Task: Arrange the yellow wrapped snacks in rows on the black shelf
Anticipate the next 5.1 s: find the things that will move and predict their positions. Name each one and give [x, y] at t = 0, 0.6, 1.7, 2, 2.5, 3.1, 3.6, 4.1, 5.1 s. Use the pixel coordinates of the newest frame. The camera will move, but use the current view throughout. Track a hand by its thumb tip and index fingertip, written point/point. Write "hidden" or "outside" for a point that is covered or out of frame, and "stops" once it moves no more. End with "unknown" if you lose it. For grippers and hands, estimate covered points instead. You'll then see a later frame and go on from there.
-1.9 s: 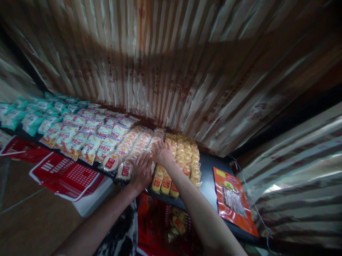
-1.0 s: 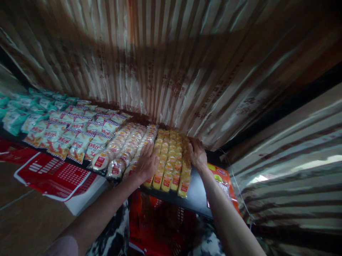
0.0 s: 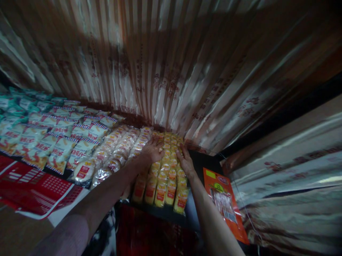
left hand: [163, 151]/[165, 144] [162, 151]/[161, 143] [144, 191]/[142, 173] [144, 190]/[142, 172] [135, 191]/[133, 174] [115, 190]/[113, 173] [100, 180]/[93, 166] [101, 177]/[96, 163] [105, 173]/[100, 160]
right hand: [177, 151]/[179, 145] [176, 150]/[179, 144] [173, 184]/[185, 173] [172, 184]/[183, 174] [166, 187]/[180, 174] [161, 194]/[175, 182] [161, 193]/[176, 181] stops

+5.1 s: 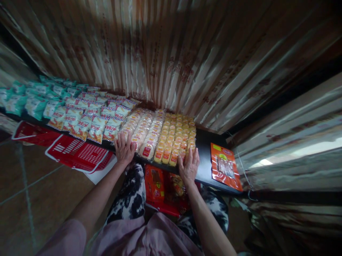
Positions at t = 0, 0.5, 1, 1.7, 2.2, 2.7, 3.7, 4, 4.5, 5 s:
left hand: [134, 144]/[129, 134] [134, 144]/[129, 134] [143, 153]/[142, 142] [174, 165]/[177, 153] [175, 162]/[177, 150] [175, 162]/[179, 151] [176, 164]/[180, 152] [166, 166]/[168, 154] [167, 164]/[167, 153] [166, 173]/[170, 161]
right hand: [180, 157]/[190, 148] [180, 157]/[189, 149] [174, 161]/[181, 152] [179, 157]/[187, 148] [178, 156]/[182, 147] [186, 155]/[195, 146] [191, 157]/[200, 148] [190, 158]/[197, 149] [187, 158]/[194, 149] [193, 161]/[202, 152]

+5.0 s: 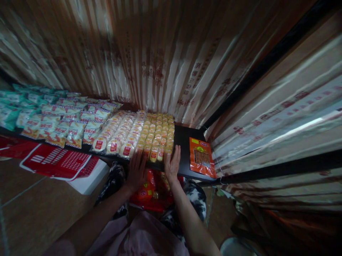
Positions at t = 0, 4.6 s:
left hand: [146, 169]/[147, 158] [155, 193]/[157, 189]

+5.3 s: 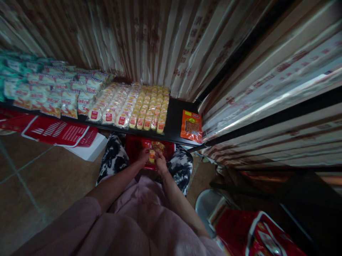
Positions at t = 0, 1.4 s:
handful of yellow wrapped snacks: [152, 156] [158, 151]

